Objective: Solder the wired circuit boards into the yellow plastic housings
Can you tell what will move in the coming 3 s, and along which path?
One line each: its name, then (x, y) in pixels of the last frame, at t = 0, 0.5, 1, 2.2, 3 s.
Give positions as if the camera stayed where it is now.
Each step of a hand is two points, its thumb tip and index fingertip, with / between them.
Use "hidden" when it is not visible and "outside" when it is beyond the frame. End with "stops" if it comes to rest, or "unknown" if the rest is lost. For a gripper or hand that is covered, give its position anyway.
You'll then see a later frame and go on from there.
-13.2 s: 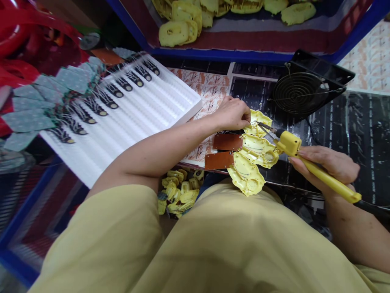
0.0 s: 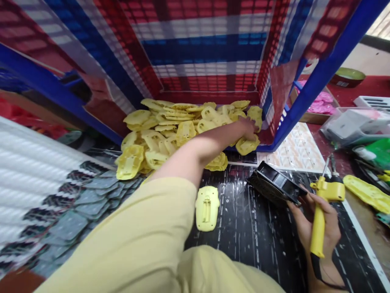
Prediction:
yellow soldering gun: (320, 213) (321, 217) (331, 226) (251, 246) (255, 261)
black square fan: (276, 186) (277, 186) (280, 183) (266, 213) (266, 213)
yellow plastic housing: (207, 208) (207, 208) (210, 210) (215, 279) (215, 279)
yellow plastic housing: hidden hidden hidden (157, 176) (210, 241)
left hand: (252, 141)/(256, 131) (199, 161)/(209, 150) (215, 240)/(222, 215) (172, 168)/(183, 146) (211, 222)/(216, 204)
right hand: (285, 205)/(303, 197) (289, 202)/(309, 195) (295, 205)/(323, 196) (229, 259)/(232, 241) (236, 281)/(235, 263)

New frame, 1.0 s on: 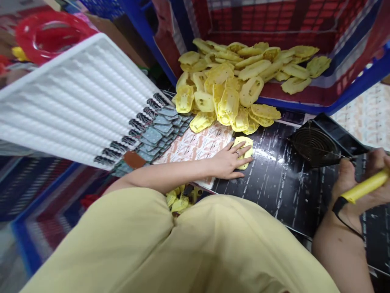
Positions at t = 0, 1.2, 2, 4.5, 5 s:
yellow soldering gun: (373, 182) (275, 182) (275, 192) hidden (270, 198)
black square fan: (324, 142) (310, 154) stops
yellow plastic housing: (243, 152) (249, 185) stops
yellow plastic housing: hidden (222, 93) (245, 166) (241, 162) (241, 162)
left hand: (242, 174)/(250, 161) (225, 100)/(235, 83) (242, 160)/(247, 151) (136, 73)/(145, 67) (118, 64)/(145, 74)
right hand: (335, 163)/(381, 154) (253, 187)/(259, 175) (255, 200)/(258, 188) unknown

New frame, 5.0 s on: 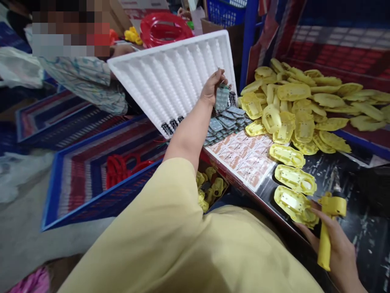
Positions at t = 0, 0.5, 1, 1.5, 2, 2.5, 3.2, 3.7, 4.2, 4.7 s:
yellow soldering gun: (328, 224) (323, 213) (344, 221) (343, 218) (357, 231) (367, 247) (383, 272) outside (386, 283) (383, 288)
green and brown wired circuit board: (222, 98) (266, 170) (293, 193) (294, 192) hidden hidden hidden hidden hidden hidden
left hand: (221, 59)/(230, 72) (279, 174)/(278, 175) (303, 200)/(302, 203) (302, 199)/(302, 203) (289, 188)/(290, 191) (291, 189)/(289, 190) (292, 189)/(289, 189) (290, 188)/(288, 189) (293, 190)/(289, 190) (288, 192)/(287, 194)
right hand: (300, 220)/(309, 207) (291, 210)/(305, 200) (310, 205)/(322, 200) (308, 204)/(321, 200) (323, 215)/(324, 212) unknown

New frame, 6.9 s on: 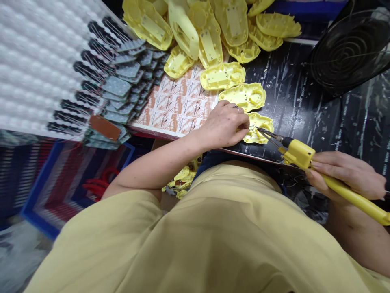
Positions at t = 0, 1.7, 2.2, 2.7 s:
yellow soldering gun: (320, 171) (322, 159) (336, 151) (301, 134)
left hand: (244, 128)/(243, 130) (245, 124)/(248, 126) (247, 125)/(248, 128) (243, 106)/(249, 106)
right hand: (300, 168)/(304, 165) (305, 161)/(309, 155) (316, 152)/(346, 125) (276, 131)/(272, 122)

